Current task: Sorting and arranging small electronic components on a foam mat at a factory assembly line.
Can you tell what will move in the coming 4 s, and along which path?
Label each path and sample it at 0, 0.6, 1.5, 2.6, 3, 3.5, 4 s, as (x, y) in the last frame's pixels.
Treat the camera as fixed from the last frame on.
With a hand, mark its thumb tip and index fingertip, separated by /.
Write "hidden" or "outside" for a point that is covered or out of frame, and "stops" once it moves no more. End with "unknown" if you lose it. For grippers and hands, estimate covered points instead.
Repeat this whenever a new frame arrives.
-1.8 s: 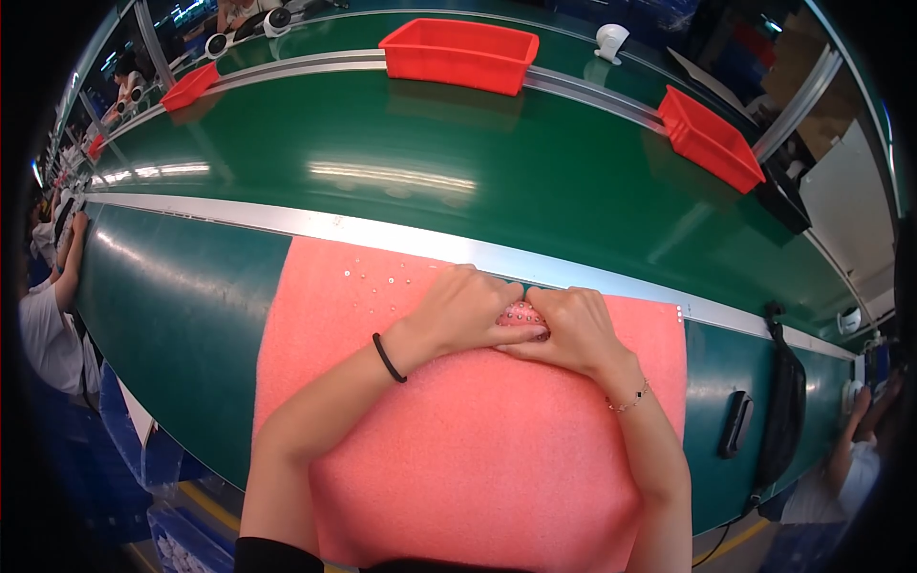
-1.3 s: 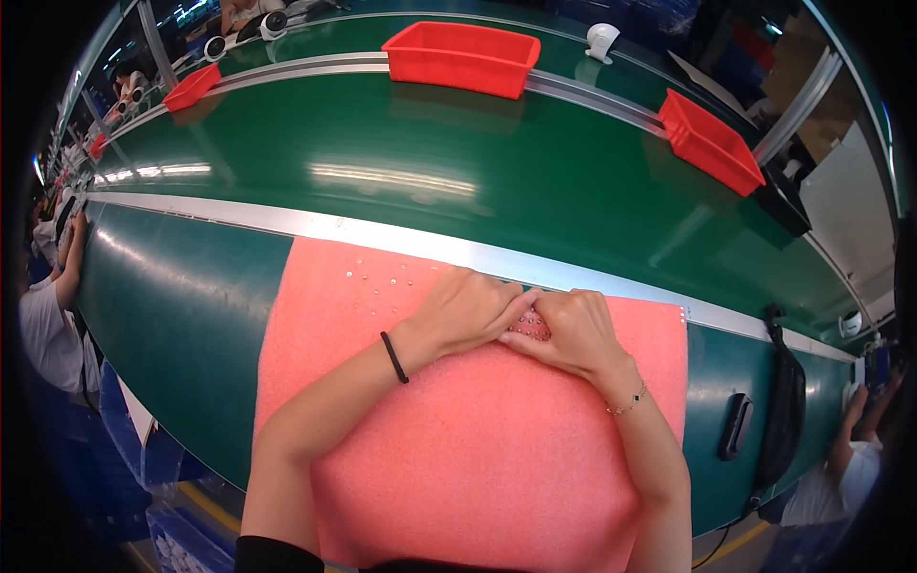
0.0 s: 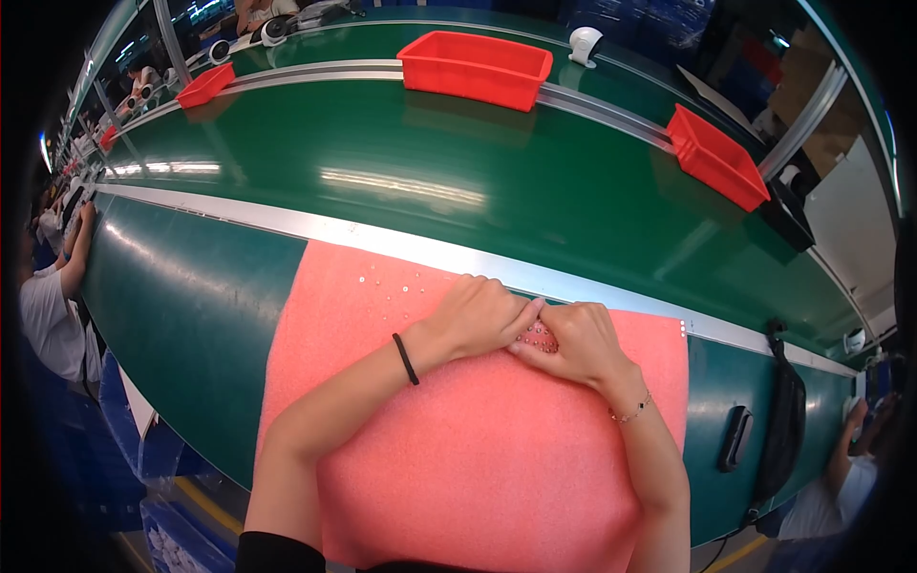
left hand: (540, 306)/(510, 324) (544, 312)/(506, 330) (528, 311)/(523, 264) (527, 314)/(514, 265) stops
right hand: (510, 345)/(546, 332) (505, 360)/(558, 344) (507, 340)/(537, 269) (510, 342)/(530, 279) stops

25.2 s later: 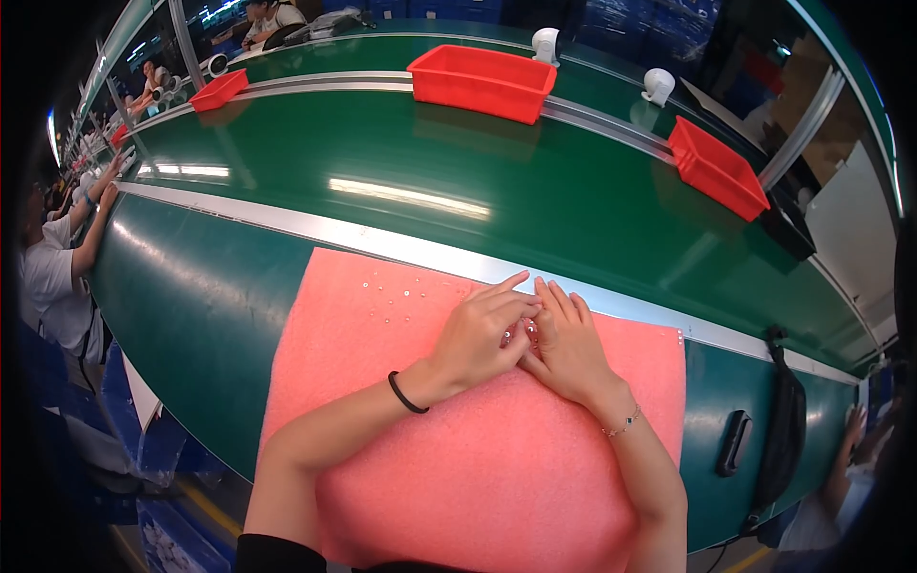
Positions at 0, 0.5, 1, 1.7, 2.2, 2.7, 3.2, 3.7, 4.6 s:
left hand: (515, 325)/(533, 315) (516, 325)/(529, 316) (512, 327)/(518, 320) (514, 331)/(527, 314) (514, 332)/(528, 312) (515, 331)/(526, 314) (514, 331)/(525, 314) (515, 330)/(525, 315) (506, 331)/(516, 289)

